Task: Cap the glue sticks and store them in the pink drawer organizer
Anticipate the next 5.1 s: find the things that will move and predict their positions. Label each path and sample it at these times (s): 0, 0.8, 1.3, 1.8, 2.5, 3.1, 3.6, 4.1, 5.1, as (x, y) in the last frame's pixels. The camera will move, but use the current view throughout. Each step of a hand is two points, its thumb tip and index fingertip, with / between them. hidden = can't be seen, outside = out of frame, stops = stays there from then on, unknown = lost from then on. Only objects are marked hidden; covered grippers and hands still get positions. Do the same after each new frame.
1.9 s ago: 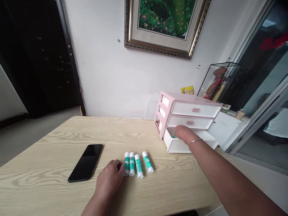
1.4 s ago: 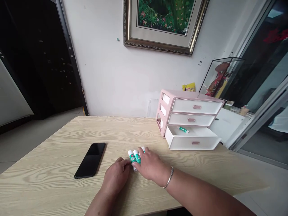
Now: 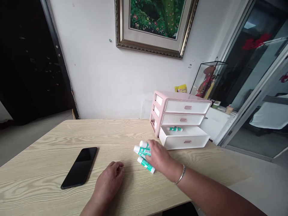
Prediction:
white bottom drawer of pink organizer: (184, 138) (184, 138) (184, 138) (184, 138) (184, 138) (184, 138) (185, 139) (180, 134) (181, 132)
green and white glue stick: (146, 166) (146, 166) (146, 166) (142, 165) (170, 127) (170, 133) hidden hidden hidden
green and white glue stick: (141, 152) (147, 150) (147, 145) (145, 160) (172, 126) (172, 130) hidden hidden hidden
green and white glue stick: (146, 146) (172, 132) hidden hidden hidden hidden hidden hidden hidden
green and white glue stick: (147, 151) (173, 130) hidden hidden hidden hidden hidden hidden hidden
left hand: (121, 169)/(124, 168) (122, 168)/(124, 172) (122, 168)/(124, 172) (122, 169)/(123, 174) (122, 168)/(124, 174) (121, 168)/(123, 173) (122, 169)/(123, 174) (122, 169)/(124, 174) (122, 167)/(124, 171)
right hand: (149, 152)/(148, 144) (171, 128)/(173, 126) (149, 149)/(146, 143) (146, 166)/(143, 157) (174, 131)/(174, 128) (174, 128)/(174, 126) (177, 144)/(189, 138) (171, 135)/(182, 130) (164, 146)/(162, 143)

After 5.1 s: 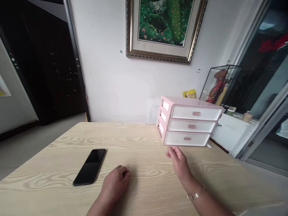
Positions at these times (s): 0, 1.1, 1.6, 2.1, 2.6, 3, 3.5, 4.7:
left hand: (128, 171)/(130, 175) (121, 195)/(127, 194) outside/(125, 173) outside/(111, 145) (110, 198)/(107, 131) (108, 195)/(103, 130) (109, 179)/(106, 128) (118, 152)/(117, 125)

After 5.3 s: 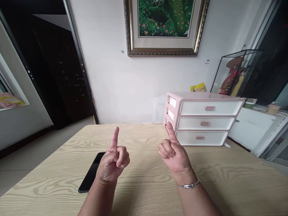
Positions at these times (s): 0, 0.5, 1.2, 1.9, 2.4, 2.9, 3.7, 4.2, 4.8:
left hand: (122, 158)/(118, 127) (121, 158)/(117, 128) (122, 157)/(119, 128) (123, 157)/(118, 127) (123, 158)/(118, 127) (123, 158)/(119, 127) (132, 158)/(135, 151) (135, 165)/(137, 168) (134, 164)/(136, 166)
right hand: (167, 143)/(166, 123) (168, 144)/(167, 123) (166, 143)/(165, 122) (166, 145)/(165, 122) (165, 146)/(165, 122) (165, 146)/(164, 122) (164, 148)/(162, 140) (194, 140)/(194, 143) (196, 135)/(193, 137)

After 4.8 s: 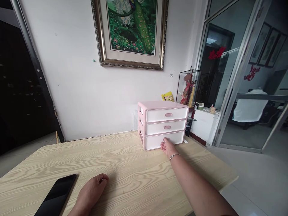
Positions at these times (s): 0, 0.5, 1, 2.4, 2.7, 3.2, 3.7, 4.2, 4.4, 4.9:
white bottom drawer of pink organizer: (165, 140) (166, 142) (170, 146) (170, 149) stops
green and white glue stick: hidden hidden hidden hidden hidden hidden hidden (162, 139) (154, 158) (109, 192)
green and white glue stick: hidden hidden hidden hidden hidden hidden hidden (162, 134) (151, 145) (114, 174)
green and white glue stick: hidden hidden hidden hidden hidden hidden hidden (162, 137) (149, 150) (109, 186)
left hand: (104, 180)/(108, 181) (104, 179)/(107, 181) (104, 180)/(107, 182) (106, 183)/(110, 184) (106, 183)/(110, 184) (105, 184)/(110, 184) (105, 182)/(110, 183) (106, 182)/(110, 181) (105, 179)/(109, 177) (103, 173)/(107, 173)
right hand: (163, 137)/(162, 139) (164, 139)/(164, 141) (171, 147)/(171, 151) (153, 148)/(156, 140) unknown

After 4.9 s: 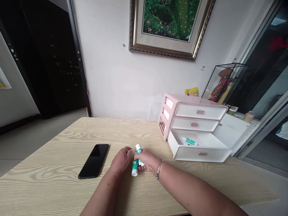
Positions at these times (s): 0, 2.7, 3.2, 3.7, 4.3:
green and white glue stick: (135, 167) (124, 174) (125, 174) (126, 174) (128, 175)
green and white glue stick: (140, 154) (133, 163) (133, 163) (134, 162) (136, 163)
green and white glue stick: hidden (185, 143) (185, 139) (173, 149) (153, 167)
green and white glue stick: (190, 142) (187, 140) (187, 137) (175, 146) (154, 162)
left hand: (129, 150)/(132, 151) (134, 153)/(133, 151) (135, 153)/(133, 151) (136, 154)/(134, 151) (137, 156)/(135, 152)
right hand: (134, 159)/(135, 156) (188, 150)/(185, 143) (190, 145)/(188, 140) unknown

